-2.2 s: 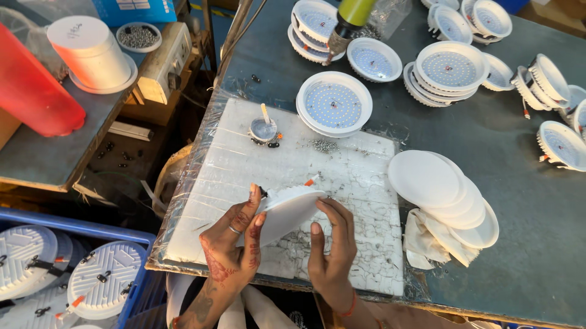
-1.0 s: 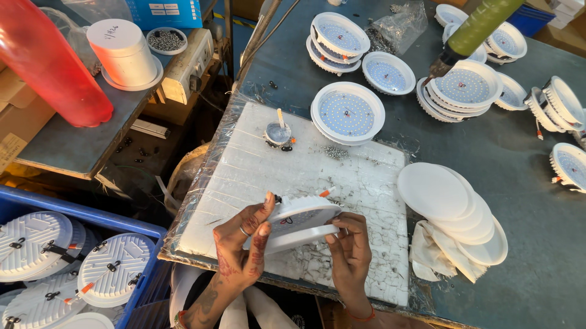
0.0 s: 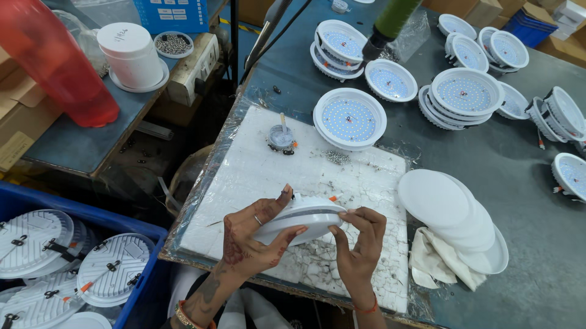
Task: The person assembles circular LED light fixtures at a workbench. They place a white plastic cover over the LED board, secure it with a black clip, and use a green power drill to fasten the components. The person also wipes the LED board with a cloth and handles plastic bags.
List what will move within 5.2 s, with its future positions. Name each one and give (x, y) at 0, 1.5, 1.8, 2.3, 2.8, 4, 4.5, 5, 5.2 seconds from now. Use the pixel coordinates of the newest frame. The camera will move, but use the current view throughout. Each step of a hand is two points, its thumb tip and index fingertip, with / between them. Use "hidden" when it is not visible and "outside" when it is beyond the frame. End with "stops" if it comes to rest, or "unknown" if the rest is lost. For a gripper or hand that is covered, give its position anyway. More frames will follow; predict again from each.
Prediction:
round white LED fixture housing: (300, 209) (310, 262) (312, 260) (311, 264) (323, 256) (319, 227) (308, 261) (314, 261) (313, 262)
white round plastic cover: (300, 228) hidden hidden hidden hidden (319, 237) hidden hidden hidden
left hand: (305, 229)/(291, 186) (318, 282)/(331, 279) (331, 284)/(343, 275) (319, 280)/(336, 262) (323, 268)/(335, 233) (318, 240)/(314, 200) (322, 300)/(318, 258) (343, 321)/(346, 267) (343, 319)/(347, 266)
right hand: (330, 228)/(342, 215) (326, 282)/(324, 253) (346, 278)/(338, 254) (348, 258)/(349, 250) (348, 252)/(340, 240) (331, 238)/(336, 212) (331, 263)/(332, 248) (329, 268)/(345, 253) (330, 270)/(346, 256)

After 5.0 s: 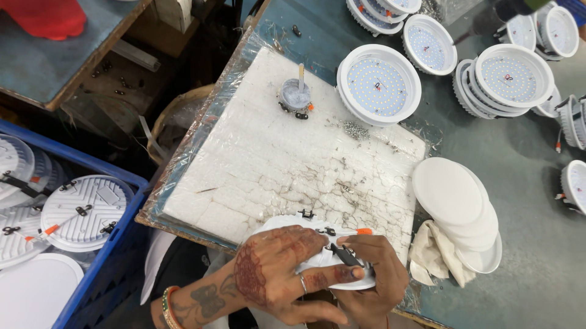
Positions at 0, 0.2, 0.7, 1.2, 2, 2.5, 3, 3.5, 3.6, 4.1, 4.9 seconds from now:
round white LED fixture housing: (316, 252) (314, 254) (316, 252) (309, 249) (314, 248) (315, 247) (303, 182) (318, 194) (319, 199) (288, 176) (307, 234)
white round plastic cover: hidden hidden hidden hidden hidden hidden (300, 200) (310, 205) (306, 211) (312, 199) (319, 205)
left hand: (341, 325)/(357, 271) (342, 323)/(358, 271) (339, 316)/(348, 270) (328, 294)/(334, 257) (344, 308)/(357, 257) (339, 285)/(354, 257) (262, 194)/(273, 156) (276, 202)/(285, 168) (274, 198)/(285, 167) (255, 142)/(265, 139) (304, 225)/(312, 168)
right hand: (329, 258)/(351, 246) (330, 261)/(351, 250) (325, 265)/(349, 251) (331, 260)/(338, 235) (334, 252)/(352, 233) (339, 250)/(354, 225) (337, 206)/(343, 186) (355, 199)/(354, 189) (348, 199)/(348, 187) (348, 206)/(361, 190) (355, 209)/(353, 187)

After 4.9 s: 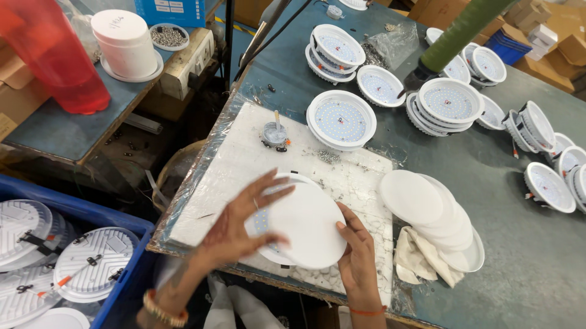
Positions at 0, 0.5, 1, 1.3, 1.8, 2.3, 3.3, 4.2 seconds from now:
white round plastic cover: (308, 226) (300, 196) (309, 194) (328, 192) (388, 212) (404, 236) (336, 195) (298, 216)
left hand: (290, 234)/(292, 187) (277, 199)/(276, 181) (296, 200)/(283, 171) (312, 210)/(298, 168) (343, 251)/(321, 171) (355, 296)/(331, 201) (294, 216)/(285, 164) (277, 238)/(260, 186)
right hand: (338, 224)/(336, 207) (342, 207)/(329, 189) (349, 207)/(338, 192) (383, 215)/(363, 182) (473, 263)/(425, 174) (515, 319)/(440, 182) (395, 225)/(377, 178) (332, 240)/(332, 209)

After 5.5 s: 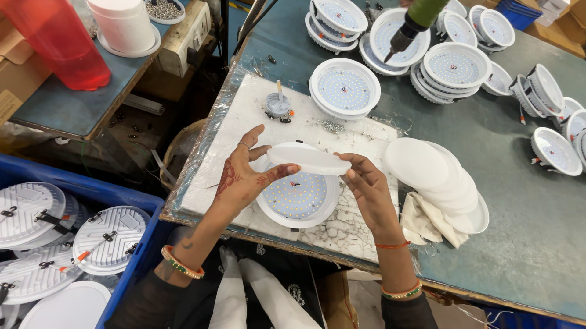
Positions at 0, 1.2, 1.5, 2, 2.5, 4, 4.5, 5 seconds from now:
round white LED fixture housing: (298, 186) (297, 185) (296, 185) (295, 182) (295, 177) (322, 168) (340, 166) (323, 181)
white round plastic cover: (309, 161) (296, 183) (296, 184) (296, 186) (297, 189) (323, 194) hidden hidden
left hand: (297, 173)/(260, 130) (277, 221)/(273, 170) (276, 223)/(272, 172) (279, 223)/(272, 173) (283, 224)/(274, 173) (312, 194)/(315, 137) (322, 208)/(333, 160) (308, 227)/(320, 184)
right hand: (348, 172)/(342, 158) (326, 217)/(327, 184) (325, 220)/(324, 188) (321, 222)/(323, 192) (320, 222)/(326, 202) (357, 199)/(361, 191) (331, 203)/(331, 175) (331, 208)/(325, 198)

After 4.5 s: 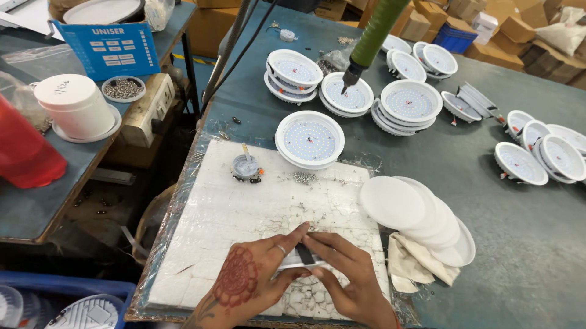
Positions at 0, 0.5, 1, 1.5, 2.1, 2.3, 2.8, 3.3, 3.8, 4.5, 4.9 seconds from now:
round white LED fixture housing: (304, 256) (296, 283) (283, 287) (286, 282) (289, 284) (290, 284) (289, 283) (288, 286) (289, 284) (297, 274) (287, 273)
left hand: (304, 276)/(307, 221) (292, 299)/(298, 249) (290, 301)/(304, 274) (296, 305)/(300, 264) (300, 303)/(307, 278) (302, 301)/(311, 278) (299, 304)/(312, 278) (297, 304)/(307, 288) (298, 302)/(307, 286) (296, 298)/(300, 270) (291, 282)/(292, 259)
right hand: (312, 270)/(306, 239) (311, 281)/(304, 266) (313, 274)/(303, 277) (315, 258)/(307, 269) (301, 311)/(304, 269) (301, 308)/(307, 268) (305, 303)/(308, 265) (296, 307)/(304, 271) (297, 316)/(302, 271) (310, 190)/(313, 187) (306, 188)/(309, 190)

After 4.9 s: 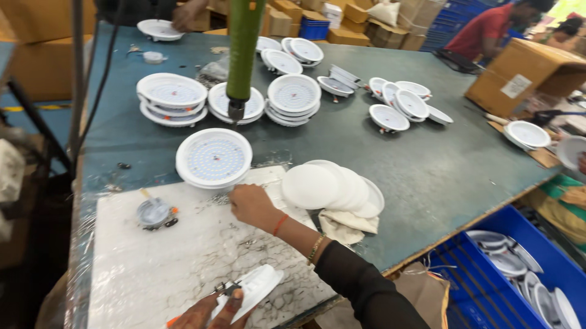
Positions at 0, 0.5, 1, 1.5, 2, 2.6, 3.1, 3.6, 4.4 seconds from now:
round white LED fixture housing: (243, 294) (238, 288) (243, 274) (245, 274) (246, 277) (250, 275) (249, 274) (243, 273) (252, 281)
green electric screwdriver: (244, 44) (244, 44) (244, 44) (228, 2) (217, 26) (217, 17) (228, 1) (243, 24) (355, 141)
left hand: (250, 301)/(243, 278) (250, 287)/(234, 264) (248, 286)/(233, 262) (252, 290)/(240, 266) (258, 291)/(248, 266) (259, 289)/(250, 262) (258, 287)/(247, 262) (257, 283)/(243, 258) (262, 295)/(253, 263)
right hand: (232, 204)/(236, 204) (239, 174)/(236, 171) (220, 111)/(219, 93) (217, 123)/(212, 109) (210, 158)/(203, 149) (207, 158)/(199, 143) (218, 143)/(215, 125) (251, 64)/(232, 41) (411, 128)/(329, 160)

